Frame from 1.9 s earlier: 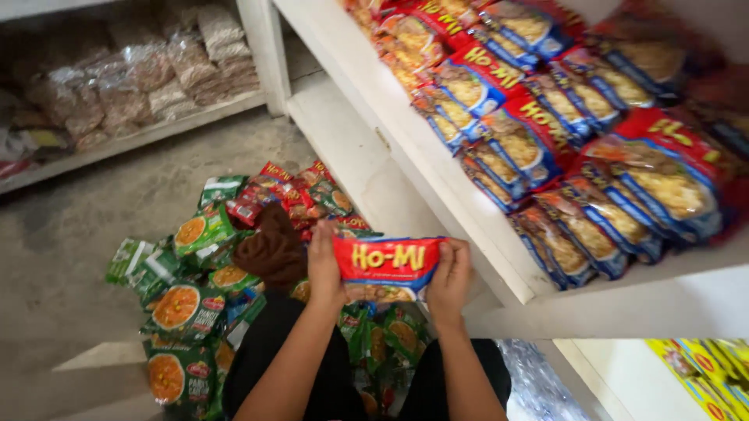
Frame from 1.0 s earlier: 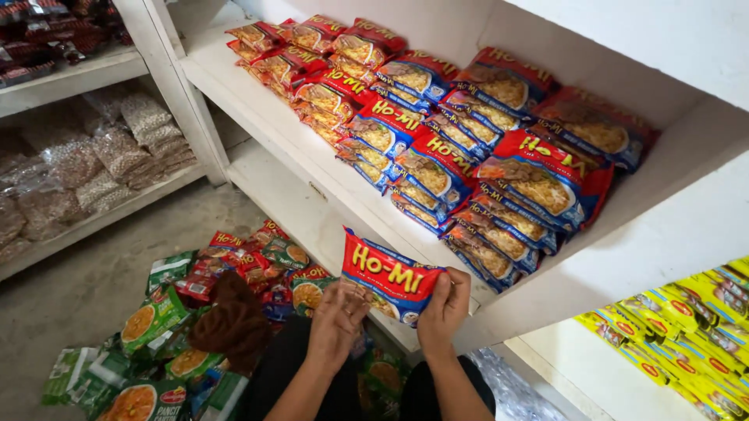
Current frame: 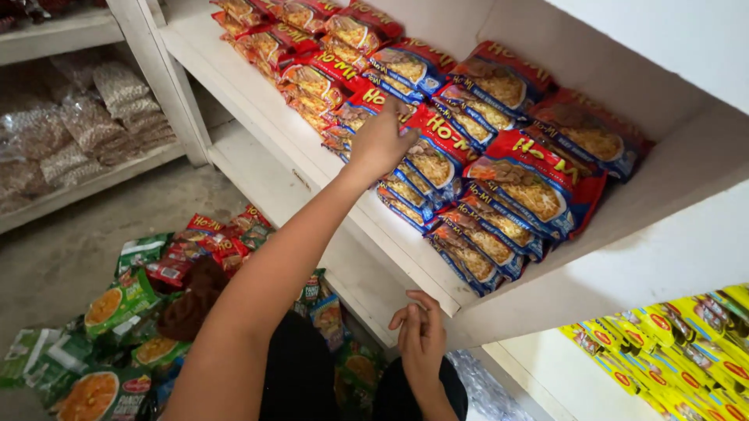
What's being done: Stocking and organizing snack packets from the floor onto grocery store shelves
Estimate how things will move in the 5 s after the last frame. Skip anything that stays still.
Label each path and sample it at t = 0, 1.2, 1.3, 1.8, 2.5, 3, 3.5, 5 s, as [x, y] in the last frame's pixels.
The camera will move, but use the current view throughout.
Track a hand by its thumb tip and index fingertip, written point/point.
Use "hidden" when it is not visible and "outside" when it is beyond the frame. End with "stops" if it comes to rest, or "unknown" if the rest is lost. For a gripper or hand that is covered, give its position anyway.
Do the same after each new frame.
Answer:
red and blue Ho-Mi noodle packet: hidden [176, 281] [176, 281] [176, 285] [259, 291] [256, 282] [241, 298] [282, 277]
left hand: [414, 135]/[402, 116] [106, 292]/[121, 274] [103, 307]/[122, 290] [145, 289]/[141, 272] [316, 260]/[309, 258] [283, 248]/[291, 247] [308, 266]/[310, 262] [276, 262]/[295, 256]
right hand: [413, 308]/[409, 293] [264, 311]/[259, 308] [253, 305]/[246, 302] [252, 298]/[246, 289] [354, 262]/[354, 262] [342, 277]/[345, 271] [318, 283]/[320, 279] [383, 256]/[369, 249]

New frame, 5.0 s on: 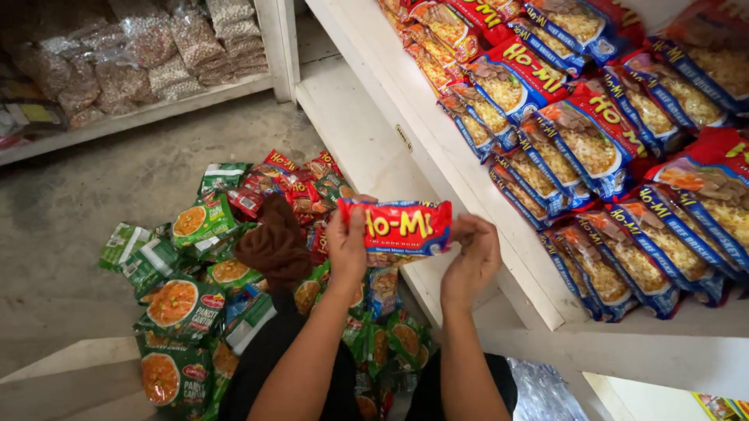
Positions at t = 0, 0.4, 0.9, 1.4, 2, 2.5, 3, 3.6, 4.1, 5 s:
red and blue Ho-Mi noodle packet: [394, 227] [406, 239] [455, 214] [581, 106] [580, 119] [612, 123] [624, 123] [574, 124] stops
left hand: [361, 208]/[379, 205] [353, 210]/[364, 221] [414, 241]/[402, 202] [511, 99]/[493, 56] [551, 99]/[546, 71] [592, 89]/[574, 63] [606, 139]/[608, 126] [608, 154]/[558, 68] [567, 193]/[528, 138] [254, 317]/[218, 289]
right hand: [476, 226]/[459, 216] [468, 224]/[461, 229] [475, 233]/[498, 210] [481, 285]/[529, 254] [452, 340]/[454, 315] [440, 341]/[441, 318] [438, 342]/[437, 319] [420, 326]/[416, 303] [415, 339]/[409, 323] [349, 258]/[349, 253]

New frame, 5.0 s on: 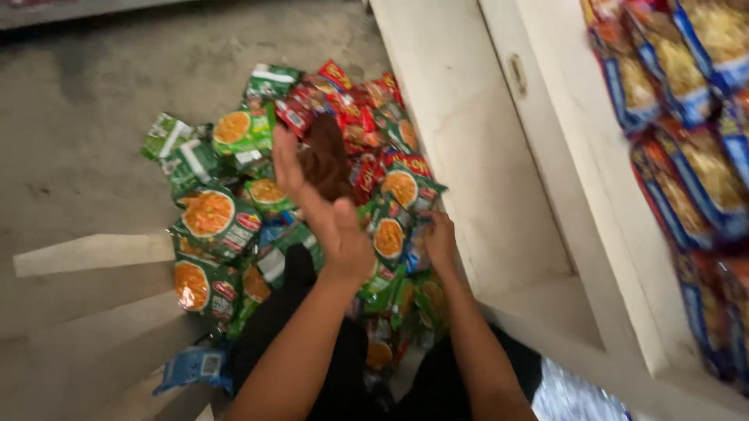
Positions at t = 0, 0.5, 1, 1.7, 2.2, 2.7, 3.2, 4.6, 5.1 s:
red and blue Ho-Mi noodle packet: [366, 175] [358, 185] [354, 184] [471, 303] [465, 341] [509, 337] [511, 282] [711, 0] [712, 53]
left hand: [313, 314]/[275, 271] [265, 356]/[244, 337] [338, 292]/[277, 254] [468, 278]/[479, 264] [451, 309]/[458, 268] [492, 339]/[495, 299] [461, 270]/[464, 254] outside [674, 30]/[695, 9]
right hand: [403, 232]/[404, 225] [357, 193]/[357, 180] [357, 200]/[355, 196] [507, 279]/[508, 278] [512, 327]/[505, 316] [556, 335]/[559, 317] [568, 309]/[571, 293] [613, 272]/[623, 250] [612, 265]/[603, 250]

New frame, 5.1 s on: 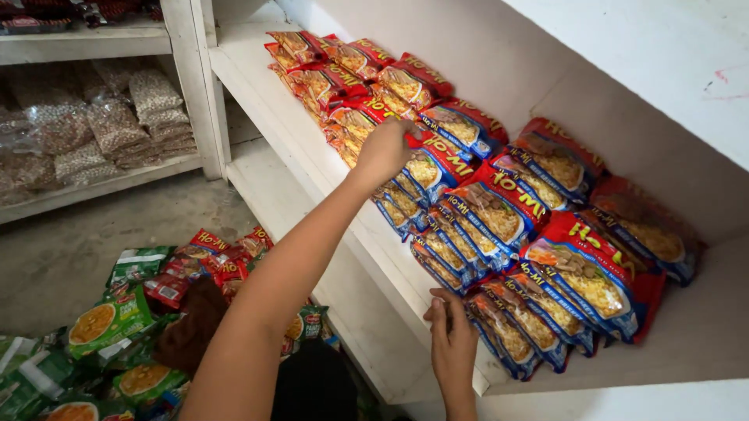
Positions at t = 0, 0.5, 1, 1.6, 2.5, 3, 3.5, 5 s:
red and blue Ho-Mi noodle packet: [433, 161] [434, 170] [425, 155] stops
left hand: [410, 153]/[414, 142] [394, 171]/[389, 160] [426, 217]/[416, 221] [418, 220]/[412, 221] [386, 136]/[377, 154] [379, 136]/[371, 137] [373, 172]/[357, 161] [377, 152]/[365, 148]
right hand: [437, 304]/[431, 295] [442, 287]/[446, 281] [415, 182]/[443, 134] [416, 180]/[438, 140] [428, 177]/[449, 146] [441, 182]/[449, 158] [411, 194]/[419, 184] [420, 193]/[458, 163]

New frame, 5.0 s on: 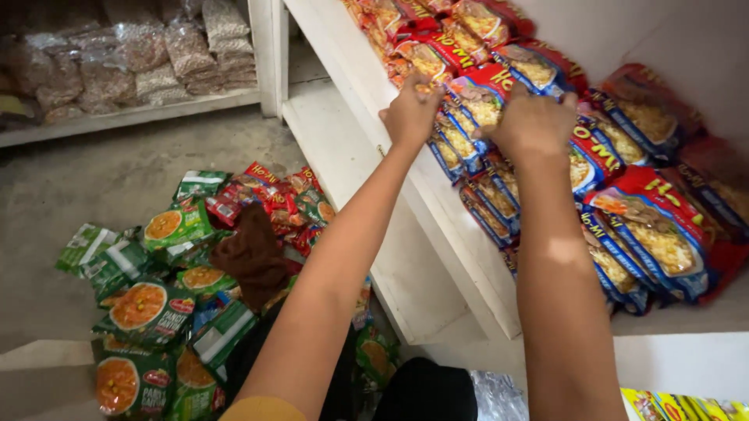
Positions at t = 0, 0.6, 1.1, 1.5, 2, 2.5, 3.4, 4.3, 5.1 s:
red and blue Ho-Mi noodle packet: [483, 98] hidden hidden hidden hidden hidden hidden [483, 120] [483, 120]
light blue Nissin Ramen packets: hidden [348, 292] [348, 292] [352, 289] [321, 261] [205, 251] stops
red and blue Ho-Mi noodle packet: hidden hidden hidden hidden hidden [348, 279] [336, 281] [374, 262] [396, 271]
left hand: [439, 88]/[427, 84] [305, 127]/[287, 110] [263, 203]/[251, 186] [264, 217]/[256, 197] [278, 222]/[270, 202] [255, 225]/[246, 207] [324, 250]/[323, 233] [331, 227]/[335, 232] [364, 279]/[364, 248]
right hand: [478, 136]/[524, 109] [439, 115]/[455, 89] [364, 302]/[366, 292] [355, 298]/[367, 299] [318, 278]/[341, 257] [344, 279]/[348, 275] [337, 295]/[352, 267] [419, 260]/[410, 262] [431, 296]/[456, 272]

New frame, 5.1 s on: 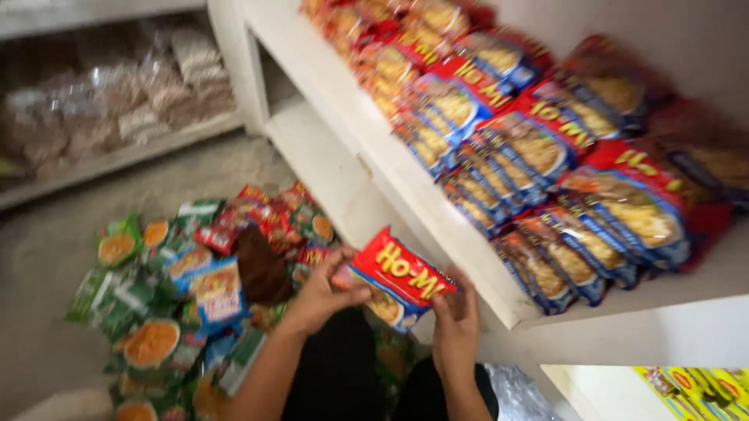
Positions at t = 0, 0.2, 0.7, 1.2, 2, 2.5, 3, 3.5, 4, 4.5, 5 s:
red and blue Ho-Mi noodle packet: [396, 281] [416, 292] [423, 320] [453, 52] [505, 75] [499, 83] [480, 83] hidden hidden hidden hidden
red and blue Ho-Mi noodle packet: [345, 283] [345, 283] [345, 283] [345, 283] [345, 283] [345, 283] [345, 283] [345, 283] [353, 299] [398, 291] [399, 318]
left hand: [363, 293]/[359, 263] [383, 280]/[377, 273] [407, 291]/[410, 283] [422, 20]/[423, 17] [516, 66]/[503, 63] [499, 55]/[502, 51] unknown
right hand: [434, 300]/[455, 272] [460, 310]/[464, 296] [475, 352]/[481, 331] [456, 399]/[453, 383] [433, 400]/[432, 382] [440, 405]/[435, 387] [425, 407]/[418, 389] [371, 335]/[373, 328] [362, 310]/[366, 308] [434, 303]/[436, 302] [443, 326]/[444, 325]

